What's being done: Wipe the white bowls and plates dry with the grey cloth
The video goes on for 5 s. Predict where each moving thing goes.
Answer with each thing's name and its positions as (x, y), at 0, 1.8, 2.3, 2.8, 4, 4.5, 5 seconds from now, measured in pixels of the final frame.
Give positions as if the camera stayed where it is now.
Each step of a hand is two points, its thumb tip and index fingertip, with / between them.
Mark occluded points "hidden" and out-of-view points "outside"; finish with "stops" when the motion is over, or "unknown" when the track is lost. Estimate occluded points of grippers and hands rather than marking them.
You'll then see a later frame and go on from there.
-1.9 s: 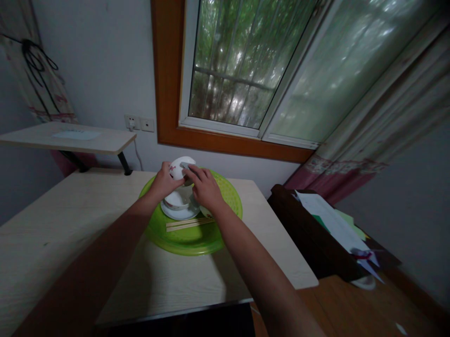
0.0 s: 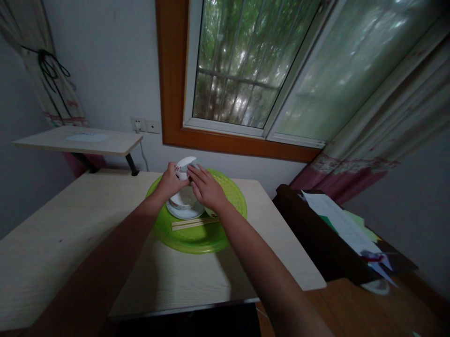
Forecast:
grey cloth: (185, 172) (210, 178) (206, 179) (197, 185) (201, 190) (204, 183) (209, 181)
right hand: (194, 184)/(186, 171) (198, 181)/(206, 167) (203, 177)/(205, 168) (199, 179)/(193, 174) (204, 181)/(199, 178) (195, 183)/(204, 166) (196, 180)/(206, 166)

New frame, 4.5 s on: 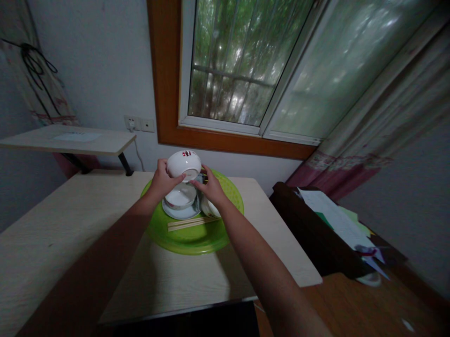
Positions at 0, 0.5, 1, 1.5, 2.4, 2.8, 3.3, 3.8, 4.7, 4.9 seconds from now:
white bowl with red pattern: (184, 164) (187, 167) (189, 172) (185, 170) (183, 167) (183, 167) (184, 168) (183, 165) (188, 169) (188, 169)
grey cloth: (200, 183) (205, 179) (206, 178) (203, 175) (193, 178) (195, 183) (191, 178) (200, 188) (199, 198) (199, 199)
left hand: (184, 176)/(170, 164) (186, 179)/(176, 161) (190, 183)/(182, 163) (187, 180)/(175, 167) (186, 178)/(173, 167) (187, 178)/(173, 166) (187, 179)/(174, 167) (186, 176)/(172, 165) (188, 179)/(176, 165) (188, 179)/(177, 165)
right hand: (191, 182)/(200, 165) (192, 180)/(202, 165) (191, 184)/(202, 167) (199, 179)/(202, 164) (196, 178)/(191, 175) (199, 178)/(194, 175) (192, 181)/(186, 177) (202, 178)/(197, 177) (191, 184)/(201, 166) (192, 183)/(200, 167)

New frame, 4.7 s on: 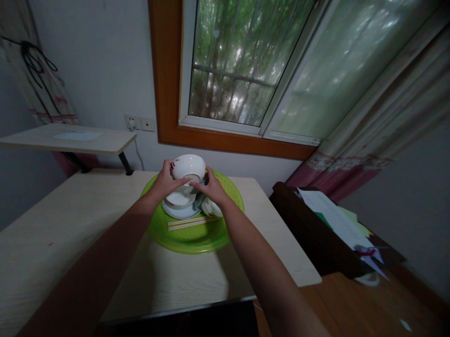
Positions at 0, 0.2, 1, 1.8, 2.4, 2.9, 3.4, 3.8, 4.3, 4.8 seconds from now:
grey cloth: (199, 198) (199, 199) (199, 198) (202, 192) (200, 180) (191, 178) (197, 181) stops
right hand: (192, 183)/(201, 166) (193, 183)/(200, 167) (195, 179)/(201, 172) (196, 179)/(201, 167) (201, 175)/(202, 168) (191, 180)/(186, 177) (198, 176)/(193, 174) (193, 180)/(189, 175) (200, 177)/(197, 173) (194, 180)/(191, 177)

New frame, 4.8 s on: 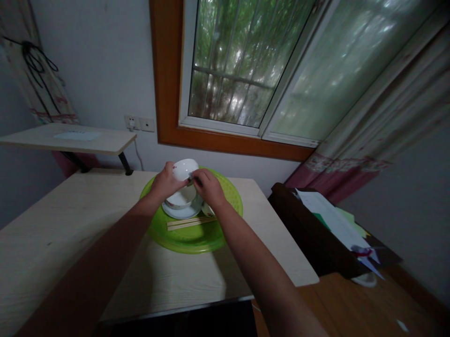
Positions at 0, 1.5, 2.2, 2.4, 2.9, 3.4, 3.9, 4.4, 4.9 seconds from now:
grey cloth: (195, 183) (195, 200) (196, 197) (198, 190) (194, 189) (204, 180) (201, 185) (202, 185) (199, 196)
left hand: (188, 181)/(175, 167) (188, 180)/(175, 165) (188, 181)/(177, 165) (187, 181)/(176, 165) (188, 186)/(183, 171) (189, 182)/(178, 167) (190, 183)/(179, 168) (190, 186)/(182, 171) (187, 179)/(175, 164)
right hand: (194, 180)/(190, 178) (191, 184)/(202, 164) (197, 181)/(203, 165) (201, 175)/(206, 166) (195, 176)/(195, 173) (206, 171)/(209, 167) (207, 172)/(206, 173) (201, 172)/(199, 171) (208, 172)/(206, 172)

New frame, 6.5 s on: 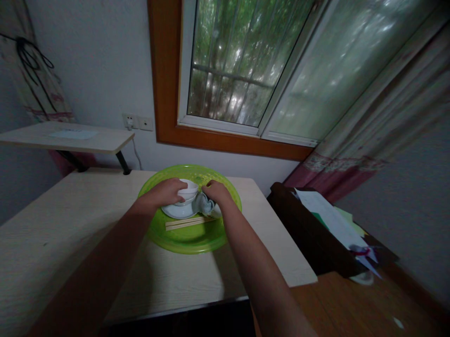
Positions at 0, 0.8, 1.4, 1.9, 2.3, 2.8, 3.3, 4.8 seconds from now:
white bowl with red pattern: (213, 208) (211, 205) (209, 176) (195, 179) (185, 175) (186, 178) (189, 178) (178, 191)
grey cloth: (205, 203) (207, 208) (198, 191) (185, 199) (187, 189) (205, 181) (207, 186) (208, 203)
left hand: (183, 200)/(185, 195) (186, 182)/(179, 193) (181, 174)/(184, 179) (184, 175)/(184, 170) (176, 169)/(175, 167) (176, 169)/(174, 168) (180, 168)/(177, 167) (167, 174)/(167, 172)
right hand: (204, 187)/(207, 188) (201, 192)/(202, 196) (196, 182)/(193, 182) (182, 196)/(179, 192) (186, 183)/(187, 174) (219, 167)/(222, 162) (214, 166)/(214, 165) (214, 202)/(213, 198)

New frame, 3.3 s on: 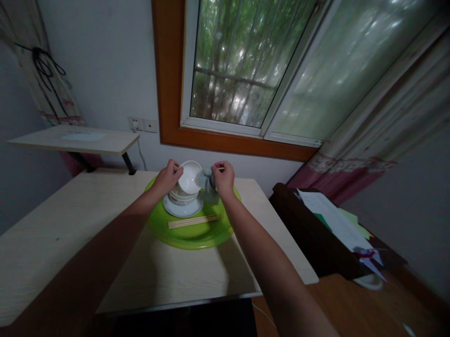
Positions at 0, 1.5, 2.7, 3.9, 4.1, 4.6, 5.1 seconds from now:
white bowl with red pattern: (191, 177) (180, 187) (180, 185) (181, 183) (181, 182) (189, 180) (189, 178)
grey cloth: (209, 186) (210, 203) (220, 209) (224, 201) (221, 198) (201, 177) (193, 187)
left hand: (183, 168)/(180, 167) (171, 174)/(170, 172) (171, 171)/(169, 173) (171, 170)/(170, 171) (171, 169)/(168, 168) (180, 168)/(176, 166) (179, 167)/(177, 159)
right hand: (216, 166)/(215, 165) (216, 201)/(215, 198) (219, 197)/(214, 197) (227, 190)/(223, 196) (226, 187)/(219, 187) (207, 169)/(208, 163) (198, 186)/(194, 184)

